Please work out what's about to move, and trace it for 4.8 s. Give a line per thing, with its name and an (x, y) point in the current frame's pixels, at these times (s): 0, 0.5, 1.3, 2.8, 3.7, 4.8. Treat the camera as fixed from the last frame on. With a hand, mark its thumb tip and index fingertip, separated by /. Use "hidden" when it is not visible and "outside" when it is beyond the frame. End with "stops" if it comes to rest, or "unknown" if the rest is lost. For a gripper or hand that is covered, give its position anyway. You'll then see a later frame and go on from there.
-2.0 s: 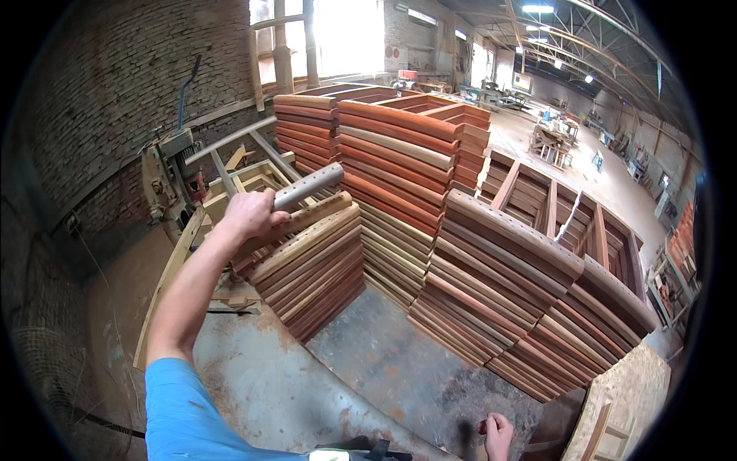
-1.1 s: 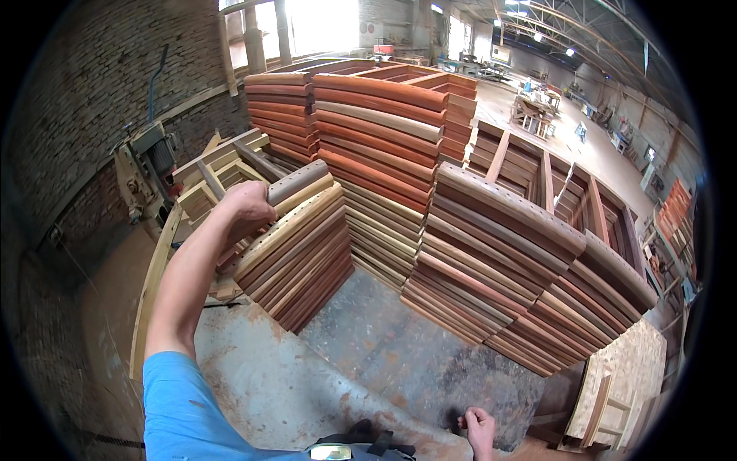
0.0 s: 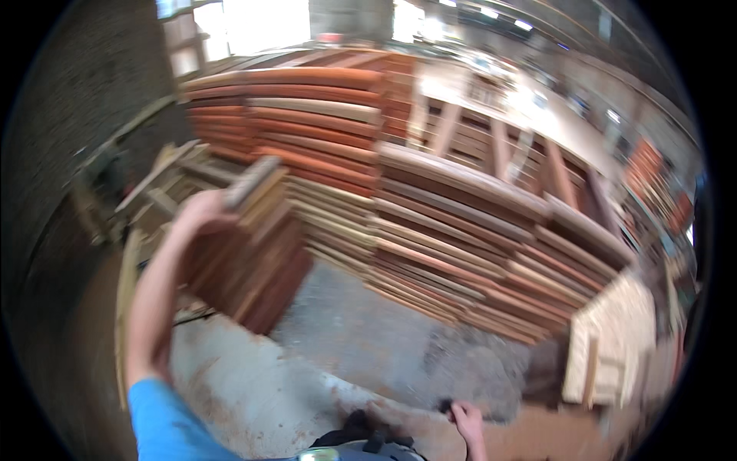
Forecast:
pale wooden chair frame: (605, 375) (605, 375) (622, 355) hidden hidden hidden
left hand: (231, 221)/(217, 209) (411, 332)/(414, 311) (425, 414)/(410, 404) (573, 456)/(579, 451) (586, 450)/(591, 445) (569, 455)/(574, 451)
right hand: (454, 404)/(448, 412) (510, 405)/(509, 406) (584, 359)/(584, 361) unknown

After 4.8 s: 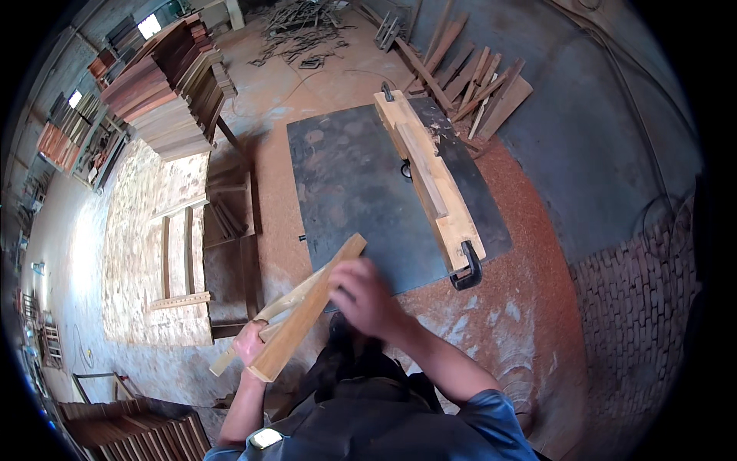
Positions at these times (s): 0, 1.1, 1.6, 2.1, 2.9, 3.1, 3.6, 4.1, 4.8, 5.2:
pale wooden chair frame: (293, 311) (276, 289) (331, 287) (359, 345) (409, 350) (422, 309) (419, 274) (438, 278) (448, 389) (331, 302)
left hand: (275, 328)/(266, 328) (324, 371)/(344, 364) (354, 264)/(353, 232) (379, 330)/(377, 323) (417, 343)/(434, 331) (424, 308)/(442, 290) (428, 263)/(436, 249) (436, 258)/(438, 247) (455, 381)/(466, 366) (309, 281)/(309, 264)
right hand: (333, 295)/(334, 284) (362, 347)/(361, 348) (354, 317)/(352, 322) (359, 340)/(365, 336) (392, 343)/(397, 341) (390, 317)/(395, 317) (387, 302)/(392, 304) (384, 298)/(394, 295) (406, 390)/(412, 383) (408, 360)/(416, 338)

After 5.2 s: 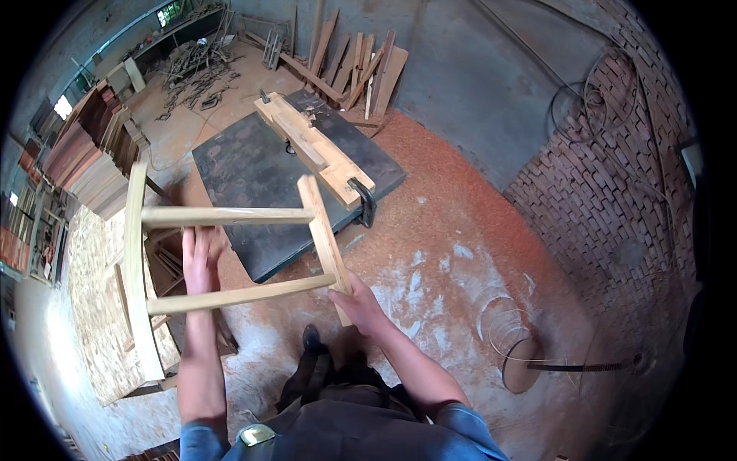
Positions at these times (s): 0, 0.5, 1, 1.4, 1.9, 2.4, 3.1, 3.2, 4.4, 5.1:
pale wooden chair frame: (236, 256) (234, 282) (249, 313) (256, 323) (238, 320) (212, 293) (305, 307) (298, 296) (366, 311) (267, 273)
left hand: (210, 239)/(210, 230) (219, 328)/(208, 317) (225, 318)/(213, 311) (232, 332)/(220, 326) (212, 324)/(197, 317) (90, 248)/(82, 222) (305, 260)/(296, 264) (301, 261)/(294, 265) (363, 288)/(366, 274) (156, 316)/(186, 302)
right hand: (329, 293)/(331, 273) (304, 303)/(307, 264) (314, 308)/(314, 275) (306, 299)/(300, 281) (313, 303)/(323, 295) (293, 288)/(300, 290) (319, 309)/(323, 320) (319, 309)/(324, 319) (364, 324)/(366, 326) (358, 291)/(374, 254)

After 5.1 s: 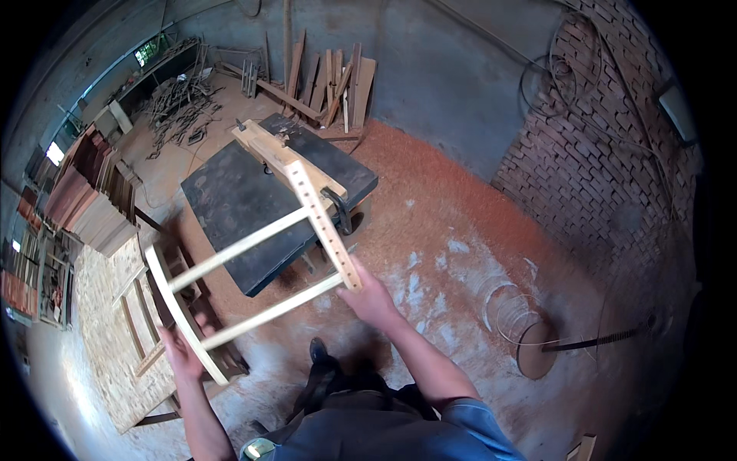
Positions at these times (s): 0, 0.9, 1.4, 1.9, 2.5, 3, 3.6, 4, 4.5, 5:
pale wooden chair frame: (256, 279) (222, 295) (233, 271) (260, 252) (267, 243) (266, 240) (258, 231) (254, 229) (250, 223) (243, 214)
left hand: (161, 326)/(187, 313) (224, 332)/(231, 336) (218, 319)/(223, 324) (222, 291)/(224, 302) (226, 266)/(206, 253) (254, 231)/(253, 221) (247, 223)/(247, 215) (245, 220)/(244, 212) (240, 214)/(240, 206) (234, 206)/(233, 198)
right hand: (341, 289)/(353, 253) (237, 314)/(235, 274) (277, 260)/(278, 243) (280, 251)/(279, 246) (276, 237)/(287, 240) (271, 235)/(282, 239) (262, 225)/(273, 228) (259, 222)/(270, 225) (255, 215)/(264, 218) (247, 206)/(256, 209)

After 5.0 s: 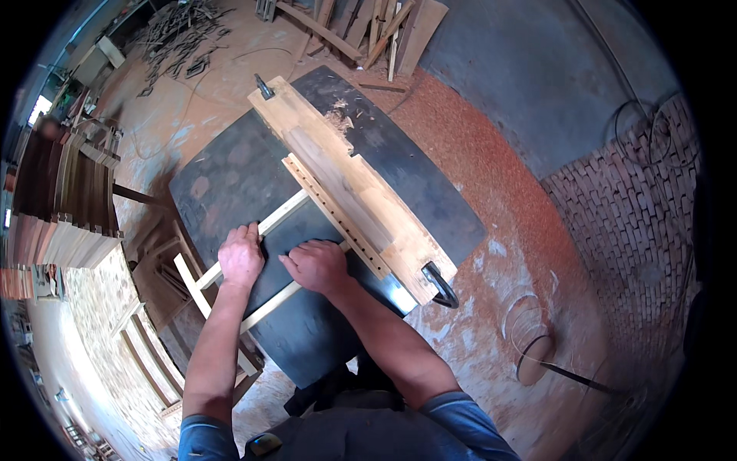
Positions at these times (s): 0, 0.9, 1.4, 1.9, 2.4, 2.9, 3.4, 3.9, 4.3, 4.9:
pale wooden chair frame: (276, 263) (255, 230) (247, 217) (239, 204) (235, 195) (227, 187) (212, 196) (167, 295) (248, 374) (249, 386)
left hand: (258, 238)/(255, 225) (238, 209)/(235, 202) (229, 197)/(227, 190) (221, 185)/(220, 178) (218, 175)/(216, 173) (213, 169)/(211, 163) (222, 227)/(215, 222) (187, 350)/(183, 339) (188, 428)/(200, 398) (208, 444)/(215, 412)
right hand: (285, 258)/(301, 263) (261, 226)/(274, 231) (250, 212)/(264, 216) (241, 197)/(255, 202) (236, 189)/(248, 193) (231, 178)/(245, 183) (234, 237)/(240, 232) (184, 363)/(173, 341) (285, 392)/(267, 383) (301, 385)/(286, 363)

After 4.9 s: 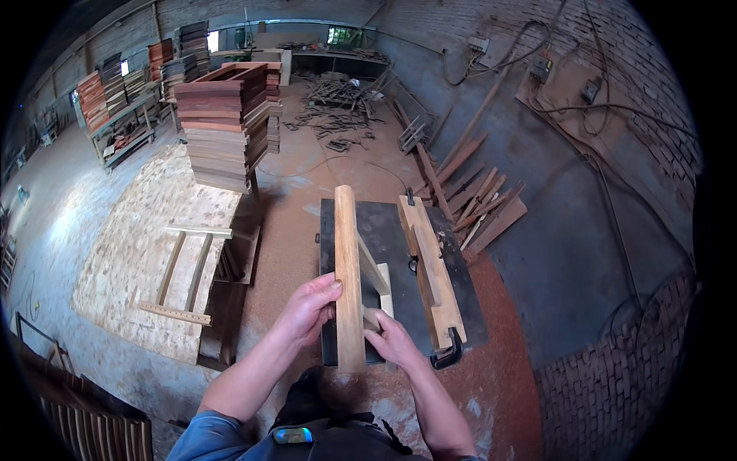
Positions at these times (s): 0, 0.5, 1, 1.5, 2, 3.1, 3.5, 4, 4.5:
pale wooden chair frame: (366, 290) (341, 300) (329, 344) (366, 334) (366, 327) (362, 312) (368, 302) (360, 290) (361, 275)
left hand: (342, 283)/(355, 277) (291, 288)/(303, 288) (262, 346)/(258, 348) (304, 334)/(286, 315) (318, 325)/(303, 298) (370, 296)/(370, 290) (369, 286)/(368, 281) (369, 275)/(367, 271) (363, 262)/(362, 257)
right hand: (363, 332)/(366, 313) (362, 341)/(368, 329) (356, 367)/(365, 357) (384, 336)/(393, 344) (388, 326)/(394, 337) (383, 311)/(391, 322) (381, 302)/(387, 312) (382, 289)/(388, 299) (377, 273)/(384, 283)

